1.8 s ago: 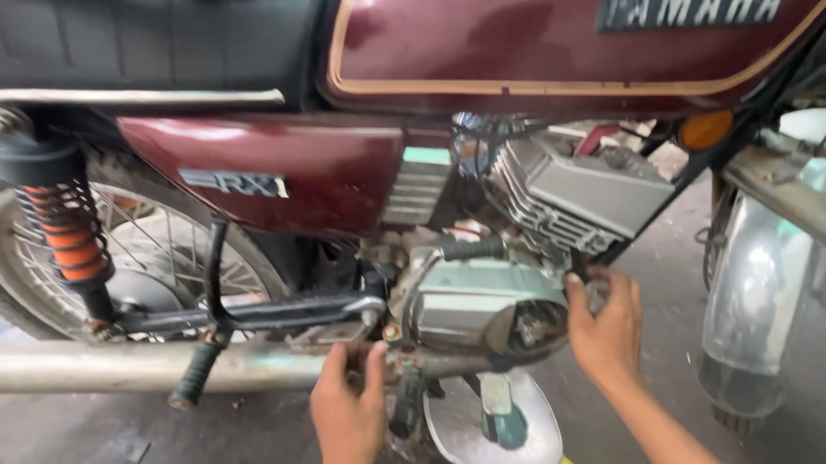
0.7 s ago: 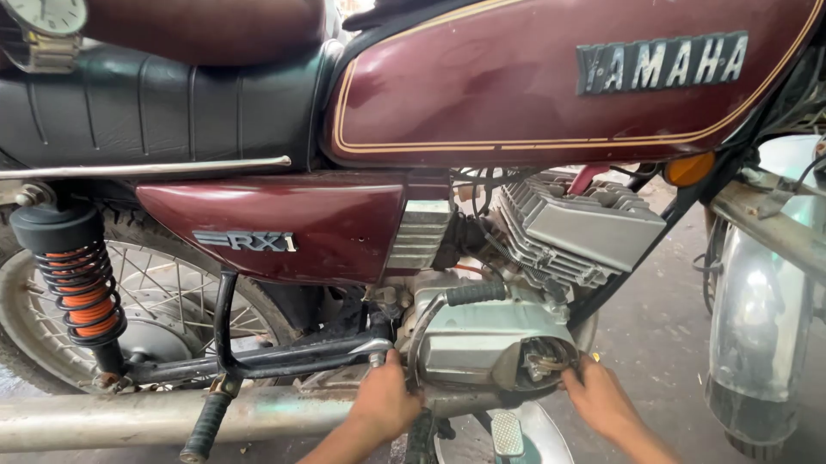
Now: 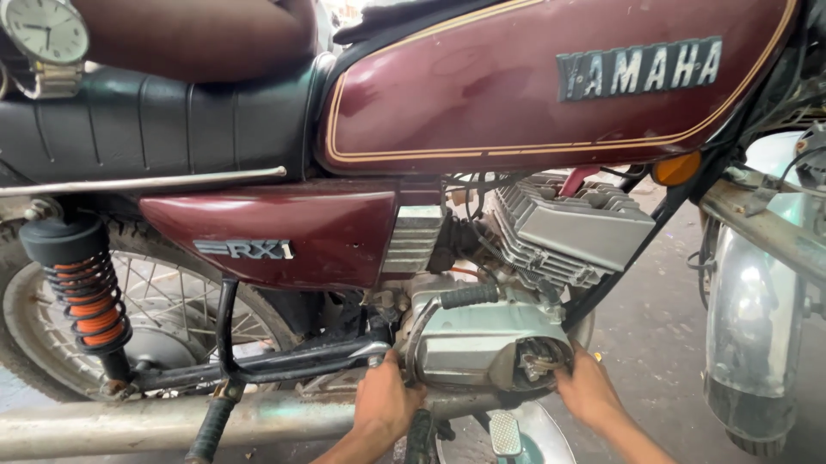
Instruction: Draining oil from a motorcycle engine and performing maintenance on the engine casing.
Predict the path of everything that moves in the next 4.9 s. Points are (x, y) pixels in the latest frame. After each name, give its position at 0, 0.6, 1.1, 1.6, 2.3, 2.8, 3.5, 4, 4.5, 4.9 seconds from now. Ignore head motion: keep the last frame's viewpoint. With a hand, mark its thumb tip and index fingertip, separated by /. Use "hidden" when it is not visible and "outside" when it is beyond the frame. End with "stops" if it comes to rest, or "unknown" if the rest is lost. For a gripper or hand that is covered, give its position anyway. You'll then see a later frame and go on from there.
kick-start lever with rubber grip: (429, 308) (429, 308) (432, 309) (429, 309) (400, 314) (400, 320) (338, 351) (418, 347) (425, 345) (415, 345)
left hand: (420, 389)/(397, 364) (414, 390)/(406, 361) (449, 313)/(428, 324) (436, 300)/(422, 312) (403, 295)/(404, 334) (420, 303)/(415, 329) (376, 319)/(382, 312) (398, 320)/(404, 337) (423, 341)/(431, 334) (420, 330)/(423, 336)
right hand: (559, 367)/(564, 339) (571, 366)/(569, 335) (520, 369)/(533, 379) (481, 353)/(478, 377) (477, 357)/(477, 384) (480, 355)/(481, 387) (475, 353)/(481, 381) (467, 361)/(467, 386) (480, 352)/(475, 373) (472, 351)/(470, 373)

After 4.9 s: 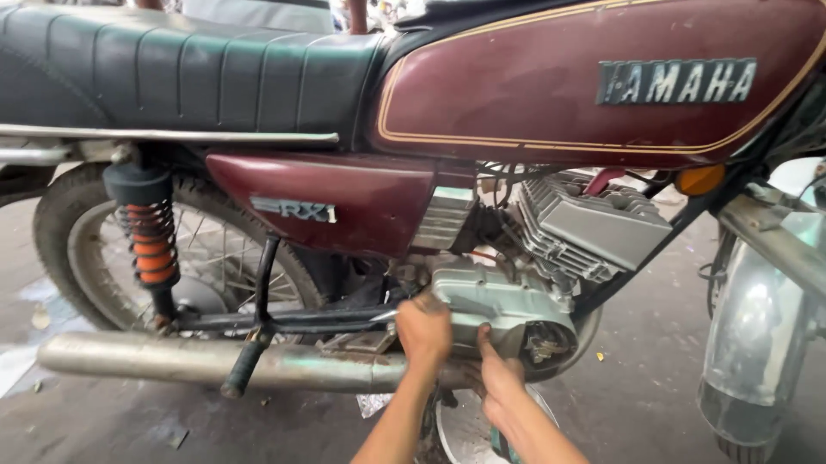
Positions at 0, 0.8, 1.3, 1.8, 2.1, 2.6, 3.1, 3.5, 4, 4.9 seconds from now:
kick-start lever with rubber grip: (432, 313) (425, 312) (408, 313) (424, 309) (429, 309) (419, 314) (403, 312) (417, 315) (421, 322) (428, 301)
left hand: (437, 302)/(439, 309) (431, 299)/(429, 304) (426, 311)/(427, 306) (434, 298)/(432, 300) (431, 295)/(429, 305) (437, 303)/(427, 307) (427, 309)/(412, 315) (436, 327)/(433, 330) (438, 336)/(433, 326) (400, 343)/(411, 332)
right hand: (483, 329)/(477, 350) (476, 331)/(468, 350) (472, 326)/(471, 343) (482, 317)/(475, 334) (480, 317)/(472, 335) (580, 462)/outside outside outside (396, 372)/(414, 313) (399, 280)/(403, 301)

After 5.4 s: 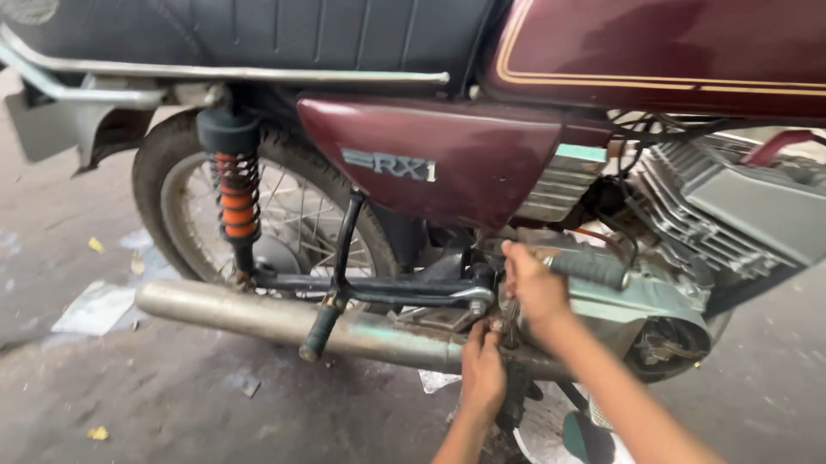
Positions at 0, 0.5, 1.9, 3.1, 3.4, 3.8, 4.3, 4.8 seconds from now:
kick-start lever with rubber grip: (539, 268) (517, 287) (453, 303) (491, 317) (486, 311) (488, 316) (477, 320) (471, 302)
left hand: (490, 329)/(495, 319) (523, 340)/(484, 323) (495, 262)/(501, 301) (505, 260)/(513, 303) (505, 258)/(519, 297) (508, 265)/(521, 308) (496, 341)/(468, 322) (517, 438)/(507, 446)
right hand: (507, 249)/(515, 281) (499, 254)/(493, 287) (577, 316)/(589, 271) (584, 290)/(592, 270) (584, 291)/(591, 268) (580, 290)/(590, 270) (573, 294)/(584, 272) (567, 288)/(582, 264)

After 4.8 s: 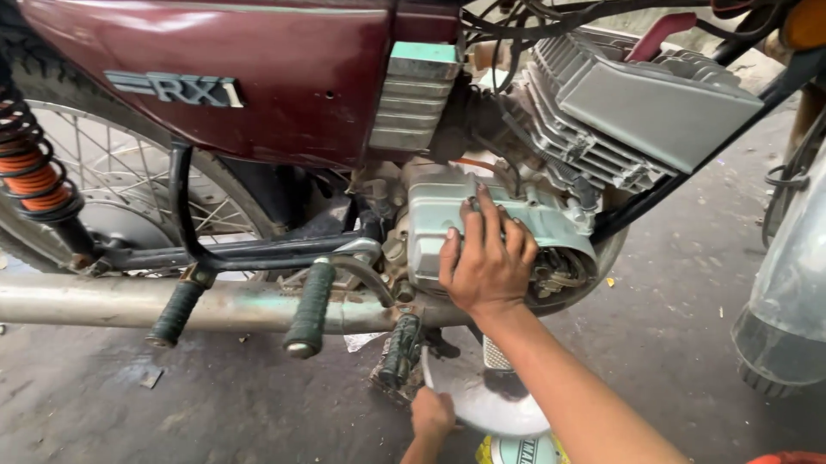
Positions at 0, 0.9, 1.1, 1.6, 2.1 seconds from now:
metal oil drain pan: (490, 382) (462, 381) (462, 370) (457, 382) (452, 386)
left hand: (445, 392)/(437, 400) (393, 396)/(398, 402) (398, 395)/(403, 400) (403, 422)/(396, 420) (399, 431)/(397, 426)

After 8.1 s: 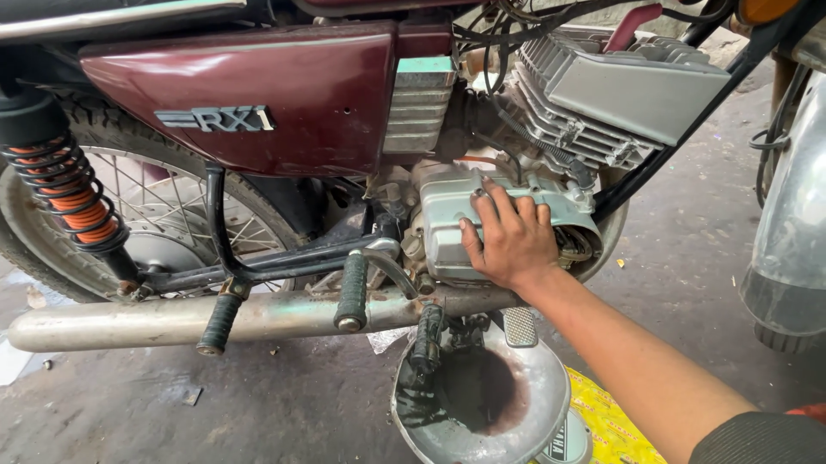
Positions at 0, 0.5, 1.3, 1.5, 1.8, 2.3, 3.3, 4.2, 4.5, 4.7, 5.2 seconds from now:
metal oil drain pan: hidden hidden (494, 389) (478, 390) (457, 392) (477, 383) (503, 334) (509, 343) (508, 355) (500, 360) (492, 376)

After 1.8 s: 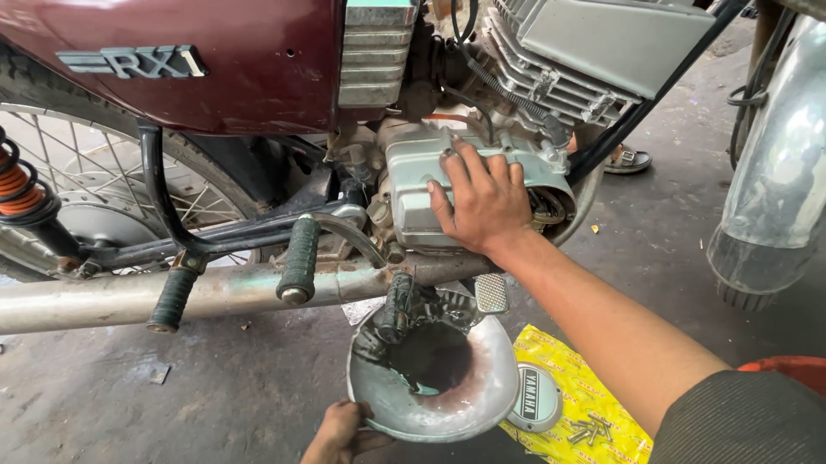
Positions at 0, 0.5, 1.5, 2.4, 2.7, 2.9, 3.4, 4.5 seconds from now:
metal oil drain pan: (434, 365) (453, 356) (480, 306) (486, 315) (485, 327) (477, 332) (469, 348) (343, 368)
left hand: (366, 409)/(376, 402) (403, 408)/(410, 401) (466, 357)/(450, 344) (465, 370)/(455, 351) (461, 382)/(452, 365) (452, 388)/(445, 374) (420, 401)/(420, 387) (289, 429)/(299, 424)

